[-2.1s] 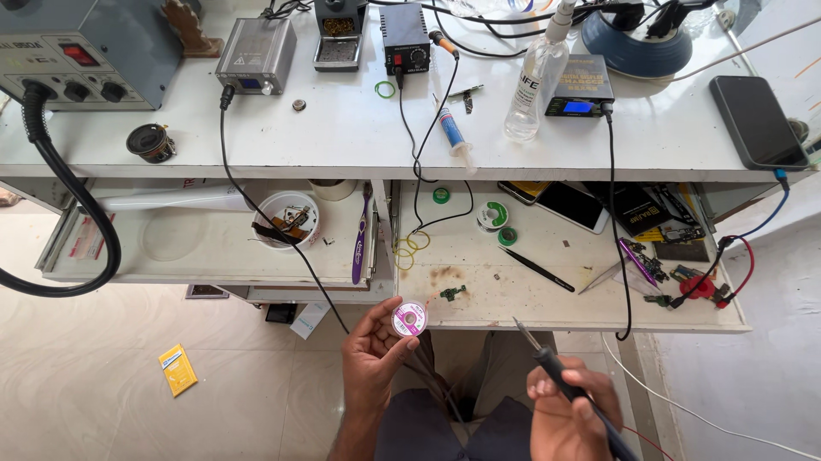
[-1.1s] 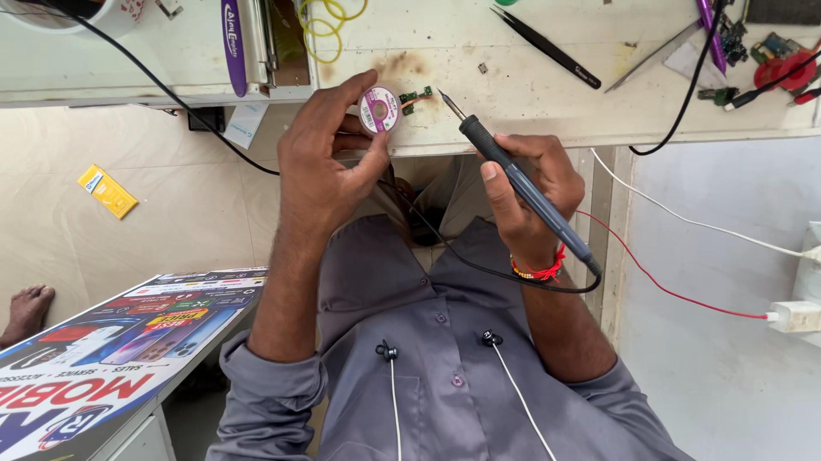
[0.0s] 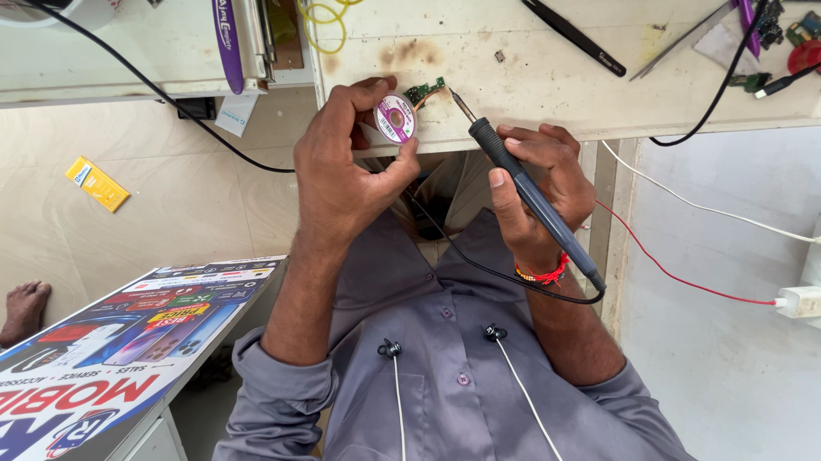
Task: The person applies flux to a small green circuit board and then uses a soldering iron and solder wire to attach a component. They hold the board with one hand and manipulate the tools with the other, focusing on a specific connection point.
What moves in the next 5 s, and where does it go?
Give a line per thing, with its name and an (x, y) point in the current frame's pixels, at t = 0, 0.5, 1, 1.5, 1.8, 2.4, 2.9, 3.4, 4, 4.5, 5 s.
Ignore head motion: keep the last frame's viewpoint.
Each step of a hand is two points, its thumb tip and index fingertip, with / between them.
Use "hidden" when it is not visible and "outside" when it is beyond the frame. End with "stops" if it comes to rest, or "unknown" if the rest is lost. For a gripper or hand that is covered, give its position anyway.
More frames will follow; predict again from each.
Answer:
purple and white desoldering wick spool: (395, 118) (405, 122) (404, 125) (401, 124) (404, 126) (408, 127) (403, 130) (403, 129) (403, 127) (409, 135) (406, 128)
left hand: (411, 141)/(381, 99) (424, 146)/(399, 92) (422, 148)/(398, 95) (420, 143)/(404, 100) (427, 144)/(402, 103) (432, 144)/(402, 99) (427, 147)/(400, 103) (426, 145)/(402, 103) (425, 145)/(401, 104) (423, 145)/(407, 108) (424, 142)/(407, 84)
right hand: (495, 168)/(514, 150) (496, 171)/(513, 151) (493, 171)/(511, 150) (493, 171)/(509, 149) (495, 169)/(514, 146) (498, 166)/(517, 142) (481, 160)/(499, 135) stops

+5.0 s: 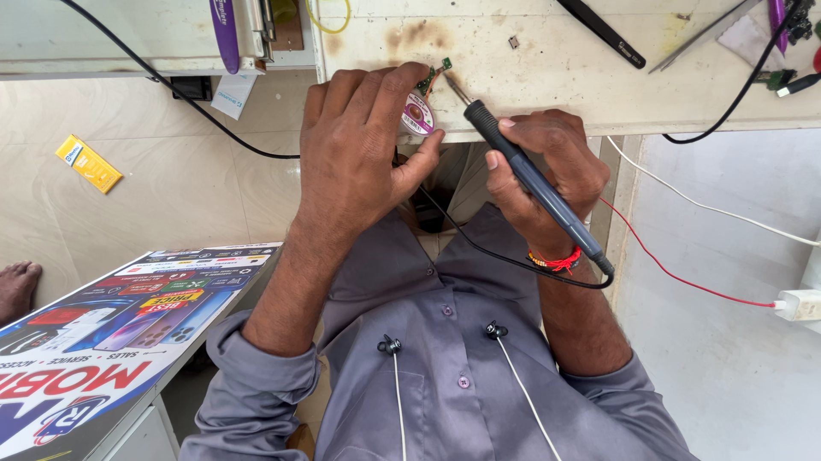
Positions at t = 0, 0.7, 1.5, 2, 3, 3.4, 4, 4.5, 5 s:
dark grey soldering iron: (526, 170) (524, 167) (526, 173) (524, 169) (520, 168) (516, 171) (509, 175) stops

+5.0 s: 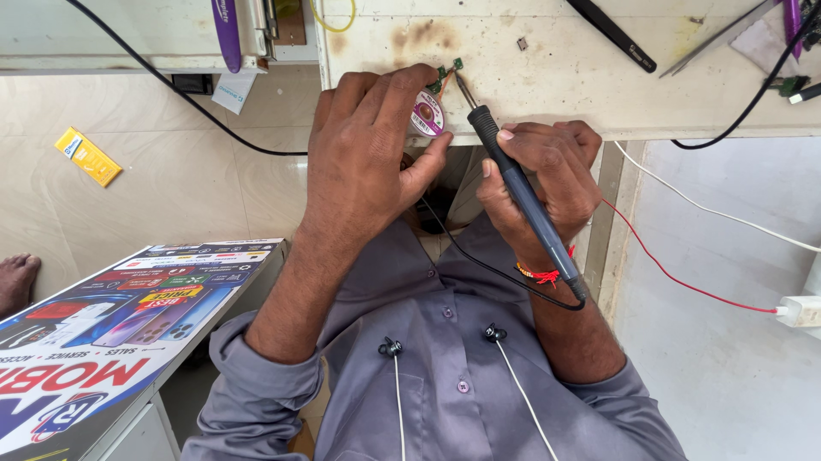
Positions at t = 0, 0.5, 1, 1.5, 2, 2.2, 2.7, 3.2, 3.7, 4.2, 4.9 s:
left hand: (444, 138)/(427, 72) (443, 139)/(427, 71) (444, 140)/(427, 69) (445, 140)/(428, 71) (445, 140)/(428, 72) (443, 140)/(426, 72) (444, 141)/(426, 73) (441, 143)/(419, 79) (445, 145)/(418, 88) (447, 145)/(423, 88) (450, 143)/(428, 87)

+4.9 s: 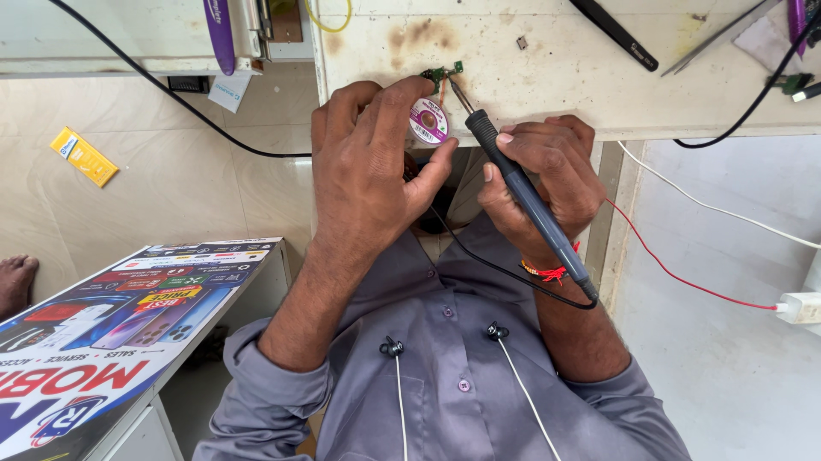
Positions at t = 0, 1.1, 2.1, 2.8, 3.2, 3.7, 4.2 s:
purple and white desoldering wick spool: (428, 120) (426, 120) (427, 118) (423, 119) (425, 116) (411, 110) (417, 108)
dark grey soldering iron: (520, 184) (529, 187) (530, 186) (532, 191) (540, 182) (573, 176) (561, 169)
left hand: (450, 141)/(427, 84) (446, 142)/(424, 83) (445, 141)/(429, 80) (441, 144)/(426, 79) (441, 141)/(423, 77) (426, 135)/(405, 77) (432, 128)/(412, 74)
right hand: (492, 167)/(506, 145) (499, 167)/(515, 143) (500, 163)/(517, 142) (498, 161)/(516, 141) (506, 157)/(524, 134) (539, 149)/(560, 122) (522, 140)/(542, 116)

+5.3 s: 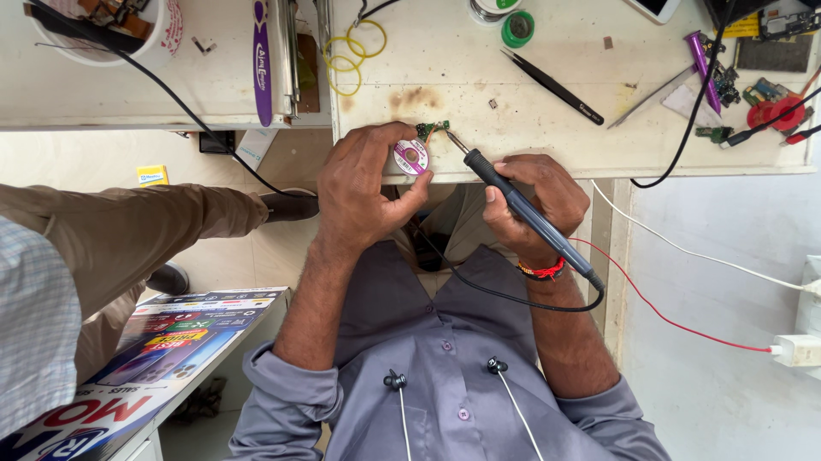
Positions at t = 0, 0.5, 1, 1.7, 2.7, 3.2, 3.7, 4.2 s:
dark grey soldering iron: (522, 206) (521, 207) (543, 185) (525, 205) (520, 209) (521, 209) (520, 208) (529, 212)
left hand: (424, 169)/(408, 134) (423, 170)/(407, 135) (424, 164)/(408, 121) (426, 174)/(423, 126) (425, 169)/(421, 123) (423, 169)/(419, 123) (424, 168)/(419, 123) (426, 168)/(421, 117)
right hand: (488, 185)/(505, 168) (488, 185)/(505, 170) (512, 169)/(528, 146) (495, 183)/(511, 166) (490, 189)/(505, 171) (491, 190)/(504, 171) (491, 188)/(505, 170) (496, 188)/(512, 168)

